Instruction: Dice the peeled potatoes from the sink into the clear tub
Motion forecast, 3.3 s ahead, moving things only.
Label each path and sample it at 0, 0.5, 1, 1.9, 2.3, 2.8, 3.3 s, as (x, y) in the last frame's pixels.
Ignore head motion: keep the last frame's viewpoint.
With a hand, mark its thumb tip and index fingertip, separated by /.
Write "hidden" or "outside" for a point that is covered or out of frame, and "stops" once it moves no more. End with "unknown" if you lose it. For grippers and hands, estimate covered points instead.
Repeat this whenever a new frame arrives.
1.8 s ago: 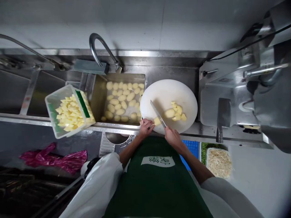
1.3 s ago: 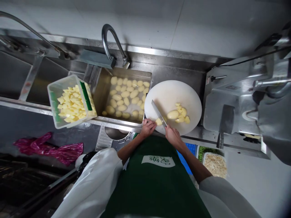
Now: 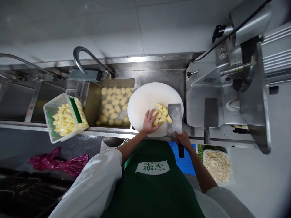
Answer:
steel cleaver with dark handle: (175, 120) (167, 122) (172, 119) (129, 113) (105, 110) (173, 137) (163, 119)
pile of diced potato: (162, 114) (160, 111) (166, 113) (55, 121) hidden hidden hidden
small bunch of potato chunks: hidden hidden (159, 102) (159, 102) (159, 102) (160, 102) (157, 113)
left hand: (162, 125)/(160, 114) (170, 121)/(167, 112) (175, 124)/(176, 115) (55, 118)/(54, 115) (59, 117)/(63, 114) (154, 101)/(158, 97) (162, 121)/(162, 111)
right hand: (175, 132)/(178, 135) (163, 132)/(166, 134) (164, 133)/(167, 136) unknown

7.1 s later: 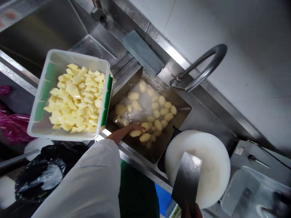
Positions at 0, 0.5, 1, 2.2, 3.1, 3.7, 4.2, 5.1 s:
steel cleaver with dark handle: hidden (206, 191) (221, 197) (199, 194) (196, 183) (205, 186) (200, 174) (201, 175)
peeled potato: (135, 133) (167, 140) (201, 160) (190, 174) (186, 176) (194, 180) (196, 180) (203, 192)
peeled potato: hidden (179, 128) (208, 154) (207, 158) stops
peeled potato: hidden (179, 133) (209, 170) (219, 167) stops
left hand: (146, 128)/(145, 128) (188, 140)/(182, 131) (205, 175)/(217, 166) (191, 186)/(190, 181) (188, 181)/(187, 176) (197, 187)/(196, 182) (200, 191)/(199, 188) (217, 214)/(205, 199)

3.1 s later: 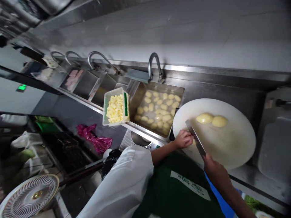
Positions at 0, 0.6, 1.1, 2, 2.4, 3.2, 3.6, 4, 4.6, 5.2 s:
steel cleaver with dark handle: (196, 139) (206, 139) (198, 130) (197, 130) (202, 142) (186, 137) (184, 134) (221, 153) (213, 150) (207, 147)
peeled potato: (192, 140) (196, 138) (195, 135) (197, 139) (198, 140) (196, 138) stops
left hand: (192, 141)/(193, 139) (197, 140)/(198, 139) (197, 141)/(199, 141) (219, 156)/(205, 147) (207, 142)/(203, 141) (184, 140)/(187, 139) (184, 141)/(186, 140) (190, 137)/(199, 137) (197, 140)/(196, 135) (193, 139)/(193, 137)
right hand: (204, 160)/(204, 160) (215, 162)/(213, 160) (206, 156)/(202, 150) (205, 159)/(207, 154) (207, 158)/(208, 157) (195, 159)/(197, 161) (193, 155)/(195, 156) (230, 184)/(232, 187) (219, 179)/(220, 181) (214, 175)/(215, 175)

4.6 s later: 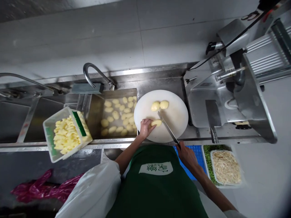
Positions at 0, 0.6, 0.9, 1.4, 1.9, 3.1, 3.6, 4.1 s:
steel cleaver with dark handle: (167, 127) (163, 127) (161, 128) (160, 129) (159, 128) (154, 134) (154, 133) hidden
peeled potato: (156, 123) (156, 124) (154, 123) (149, 128) (150, 125) (149, 128) (152, 124) (156, 122)
left hand: (155, 126)/(154, 122) (153, 126)/(153, 125) (153, 126)/(152, 125) (145, 132)/(148, 126) (150, 129)/(149, 126) (146, 134)/(145, 133) (147, 132)/(147, 132) (159, 132)/(162, 120)
right hand: (176, 146)/(178, 148) (173, 145)/(174, 145) (172, 147)/(173, 148) (170, 146)/(172, 147) (170, 145)/(173, 146) (167, 147)/(169, 149) (168, 147)/(170, 148) unknown

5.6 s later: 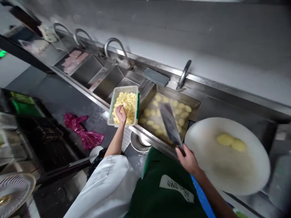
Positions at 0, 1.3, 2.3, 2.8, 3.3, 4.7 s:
steel cleaver with dark handle: (170, 124) (230, 172) (223, 142) (236, 152) (234, 153) (230, 149)
peeled potato: (225, 140) (218, 147) (220, 146) (225, 149) (227, 151) (230, 159)
left hand: (122, 106)/(123, 105) (218, 153)/(217, 150) (223, 157)/(224, 157) (228, 158)/(230, 158) (232, 157)/(231, 158) (225, 165)/(228, 161)
right hand: (175, 147)/(176, 145) (242, 196)/(239, 198) (228, 165)/(224, 166) (242, 173)/(238, 175) (236, 177)/(231, 177) (227, 171)/(225, 172)

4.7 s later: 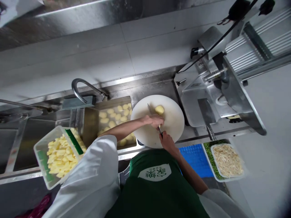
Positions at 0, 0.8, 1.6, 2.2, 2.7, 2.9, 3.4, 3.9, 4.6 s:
steel cleaver with dark handle: (155, 118) (148, 124) (159, 122) (171, 132) (168, 129) (165, 131) (162, 131) (161, 132) (163, 133)
peeled potato: (160, 124) (151, 127) (151, 127) (158, 123) (156, 124) (156, 125) (154, 124) (152, 127) (150, 132)
left hand: (159, 130)/(159, 126) (144, 133)/(145, 132) (143, 129)/(145, 129) (160, 127)/(158, 120) (153, 127)/(152, 124) (153, 127)/(152, 126) (153, 127)/(152, 126) (148, 130)/(149, 127) (150, 135)/(149, 130)
right hand: (160, 134)/(162, 135) (158, 141)/(160, 142) (168, 141)/(170, 143) (179, 152)/(181, 154) (177, 150)/(179, 152) (174, 149)/(176, 151) (172, 149)/(174, 152) (171, 150)/(173, 152) (174, 150)/(176, 152)

